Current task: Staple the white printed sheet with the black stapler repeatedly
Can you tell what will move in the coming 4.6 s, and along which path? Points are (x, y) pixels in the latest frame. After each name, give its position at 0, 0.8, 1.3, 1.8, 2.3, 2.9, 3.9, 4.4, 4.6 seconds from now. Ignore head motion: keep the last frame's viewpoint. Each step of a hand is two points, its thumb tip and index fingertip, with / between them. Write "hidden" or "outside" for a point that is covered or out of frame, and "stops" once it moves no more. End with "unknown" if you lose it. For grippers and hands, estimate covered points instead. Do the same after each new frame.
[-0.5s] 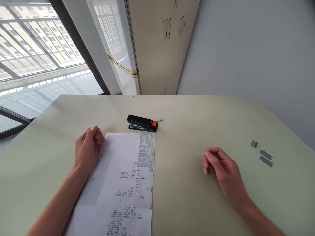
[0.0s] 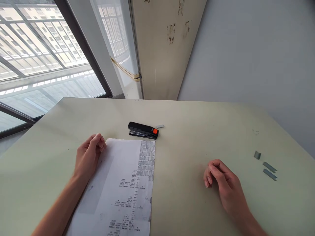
black stapler with orange button: (143, 130) (143, 131) (148, 129) (193, 172) (191, 173) (187, 172) (188, 167) stops
silver staple strip: (160, 127) (160, 127) (160, 127) (160, 127) (160, 127) (160, 127) (164, 149) (168, 174) hidden
left hand: (102, 134)/(102, 144) (138, 135)/(138, 123) (152, 134)/(150, 126) (201, 183)/(197, 174) (184, 183)/(181, 168) (171, 179)/(168, 175) (165, 149)/(164, 147) (167, 175)/(169, 173) (168, 176)/(167, 170)
right hand: (211, 163)/(212, 178) (202, 168)/(221, 183) (201, 165)/(219, 181) (217, 154)/(211, 155) (212, 156)/(206, 157) (188, 185)/(184, 174) (191, 178)/(190, 169) stops

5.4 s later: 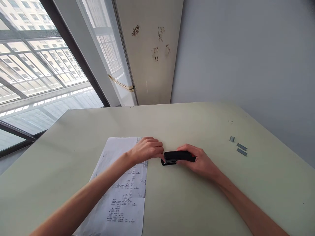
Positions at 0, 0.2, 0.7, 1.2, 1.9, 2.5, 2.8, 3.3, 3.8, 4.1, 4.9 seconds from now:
black stapler with orange button: (179, 157) (179, 157) (179, 156) (179, 157) (179, 158) (170, 162) (169, 163) (169, 165) (168, 164) (168, 165) (171, 164)
white printed sheet: (119, 182) (119, 182) (123, 183) (138, 177) (141, 180) stops
left hand: (169, 157)/(159, 157) (167, 157)/(158, 156) (138, 135)/(133, 141) (145, 129)/(139, 138) (157, 181)/(162, 168) (164, 196)/(171, 174) stops
right hand: (177, 160)/(177, 157) (176, 160)/(177, 156) (177, 160)/(177, 155) (176, 161)/(175, 156) (183, 145)/(176, 147) (159, 143)/(159, 147) (158, 146)/(156, 146) (158, 148)/(157, 144) (158, 149)/(156, 145) (158, 149)/(157, 144) (162, 147)/(159, 144)

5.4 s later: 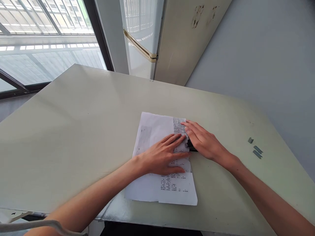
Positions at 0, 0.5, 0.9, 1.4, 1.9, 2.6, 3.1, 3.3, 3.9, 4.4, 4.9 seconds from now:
black stapler with orange button: (193, 146) (192, 146) (188, 145) (195, 145) (204, 140) (230, 128) (211, 130) (190, 130) (179, 131) (178, 131) (181, 131)
white printed sheet: (162, 155) (162, 155) (162, 155) (162, 155) (147, 158) (217, 144) (221, 147) stops
left hand: (186, 173)/(191, 155) (185, 173)/(191, 155) (185, 172)/(191, 155) (183, 171)/(190, 154) (134, 164)/(145, 142) (211, 150)/(211, 133) (175, 122)/(176, 121) (161, 113)/(162, 114) (155, 110)/(157, 113) (134, 98)/(137, 100) (152, 107)/(157, 111)
right hand: (187, 128)/(180, 124) (187, 128)/(180, 124) (185, 130)/(180, 124) (194, 126)/(184, 122) (204, 144)/(205, 138) (231, 131)/(232, 128) (212, 133)/(211, 129) (189, 133)/(189, 129) (192, 128)/(183, 126) (194, 127)/(186, 125) (181, 136)/(181, 131)

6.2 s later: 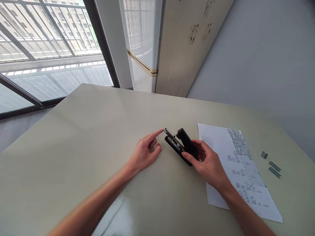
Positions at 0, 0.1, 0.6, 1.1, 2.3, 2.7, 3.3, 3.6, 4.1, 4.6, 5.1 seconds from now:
black stapler with orange button: (183, 146) (182, 146) (182, 144) (177, 132) (160, 113) stops
white printed sheet: (231, 166) (231, 166) (231, 166) (231, 166) (231, 166) (231, 166) (231, 166) (227, 162) (186, 180) (163, 174) (157, 169)
silver staple strip: hidden hidden hidden hidden (224, 149) (264, 158) (268, 159) (268, 159) (268, 159) (268, 159) (222, 142)
short staple strip: (264, 155) (264, 155) (264, 155) (264, 155) (264, 155) (264, 155) (264, 155) (264, 155) (264, 155) (264, 155) (208, 126)
silver staple strip: (275, 167) (275, 167) (275, 167) (275, 167) (275, 167) (275, 167) (275, 167) (275, 167) (275, 167) (275, 167) (210, 129)
silver staple strip: (275, 172) (275, 172) (275, 172) (275, 172) (275, 172) (275, 172) (275, 172) (275, 172) (275, 172) (275, 172) (209, 132)
left hand: (158, 146)/(165, 129) (158, 147)/(166, 130) (162, 152)/(172, 134) (156, 134)/(158, 132) (151, 128)/(166, 136) (152, 129)/(164, 133) (152, 130)/(163, 132) (152, 129)/(163, 131) (178, 162)/(183, 154) (160, 167)/(164, 150) (155, 166)/(162, 152)
right hand: (183, 151)/(187, 143) (181, 151)/(186, 142) (181, 148)/(187, 142) (176, 138)/(180, 131) (223, 154)/(224, 149) (263, 162)/(265, 158) (237, 171)/(236, 155) (227, 173)/(228, 155) (211, 203)/(215, 175) (258, 162)/(281, 154) (201, 126)/(201, 119)

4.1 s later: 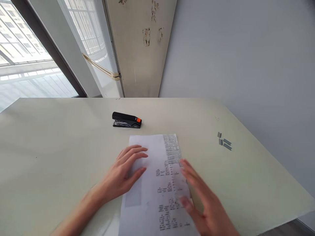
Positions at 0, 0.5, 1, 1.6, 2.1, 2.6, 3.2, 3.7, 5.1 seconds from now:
black stapler with orange button: (127, 120) (127, 120) (127, 120) (127, 120) (127, 120) (127, 120) (127, 120) (119, 120) (185, 157)
white printed sheet: (156, 185) (133, 187) (127, 184) (127, 184) (127, 184) (123, 187) outside stops
silver staple strip: (220, 142) (220, 142) (186, 137) (146, 131) stops
short staple strip: (220, 134) (220, 134) (174, 124) (145, 126) stops
silver staple strip: (227, 142) (227, 142) (175, 127) (162, 127) (150, 127) stops
silver staple strip: (227, 146) (227, 146) (175, 129) (162, 131) (151, 132) stops
left hand: (145, 170)/(149, 160) (128, 180)/(131, 160) (123, 181)/(129, 164) (122, 176)/(127, 161) (115, 162)/(115, 152) (115, 164)/(112, 144) (117, 134)/(117, 123) (122, 122)/(121, 118) (162, 173)/(160, 155)
right hand: (181, 199)/(179, 171) (216, 146)/(229, 135) (168, 126)/(167, 119) (149, 122)/(142, 120) (181, 133)/(179, 133) (177, 136)/(175, 137) (178, 138)/(175, 137) (178, 137)/(176, 136) (188, 132)/(183, 133)

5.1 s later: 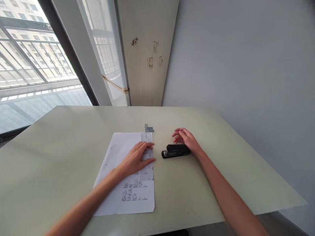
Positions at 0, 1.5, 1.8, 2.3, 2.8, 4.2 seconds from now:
black stapler with orange button: (177, 151) (171, 155) stops
silver staple strip: (146, 130) (145, 130) (144, 129) (142, 130) (138, 138) (150, 153)
left hand: (156, 159)/(156, 146) (147, 130)/(144, 129) (144, 129)/(142, 130) (143, 129)/(139, 130) (139, 131)/(138, 141) (150, 153)/(150, 153)
right hand: (178, 130)/(176, 132) (170, 137)/(165, 142) stops

